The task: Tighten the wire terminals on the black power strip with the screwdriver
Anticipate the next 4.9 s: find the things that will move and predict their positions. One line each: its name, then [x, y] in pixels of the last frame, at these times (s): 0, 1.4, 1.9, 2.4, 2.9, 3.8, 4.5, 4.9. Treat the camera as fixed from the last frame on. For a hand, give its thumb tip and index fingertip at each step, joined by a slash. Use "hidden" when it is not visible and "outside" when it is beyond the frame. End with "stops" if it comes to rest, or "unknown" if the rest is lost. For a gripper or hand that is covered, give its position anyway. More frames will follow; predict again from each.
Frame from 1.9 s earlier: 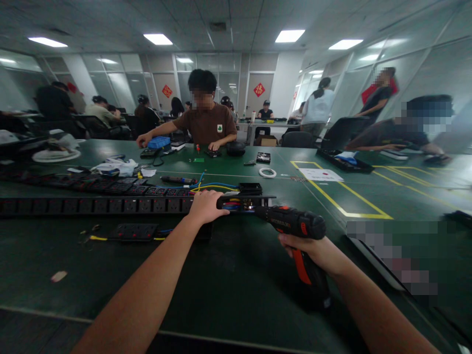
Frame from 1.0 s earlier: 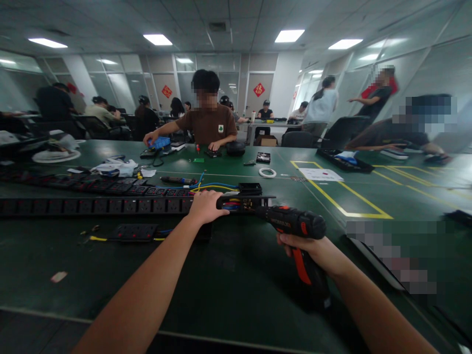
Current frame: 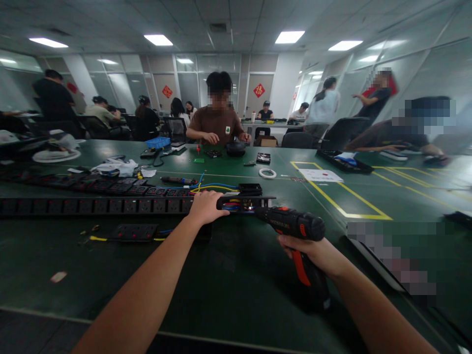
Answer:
right hand: [278, 238]/[285, 246] [280, 237]/[279, 240] [279, 237]/[276, 238] [280, 238]/[282, 241] [278, 237]/[285, 245] [279, 238]/[285, 245] [280, 237]/[279, 239] [279, 237]/[278, 238]

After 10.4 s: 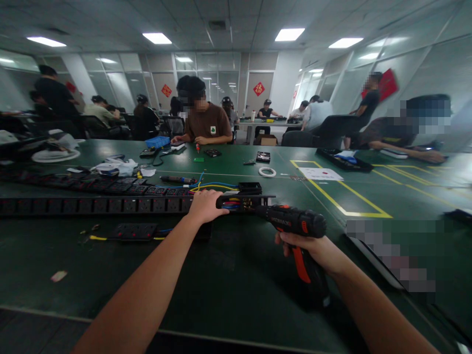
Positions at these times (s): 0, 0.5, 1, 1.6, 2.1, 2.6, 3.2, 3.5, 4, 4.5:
right hand: [280, 235]/[277, 236] [280, 235]/[276, 233] [280, 235]/[277, 237] [278, 235]/[282, 244] [278, 235]/[284, 244] [279, 234]/[282, 241] [279, 234]/[279, 238] [279, 234]/[281, 240] [279, 235]/[283, 243] [278, 235]/[285, 244]

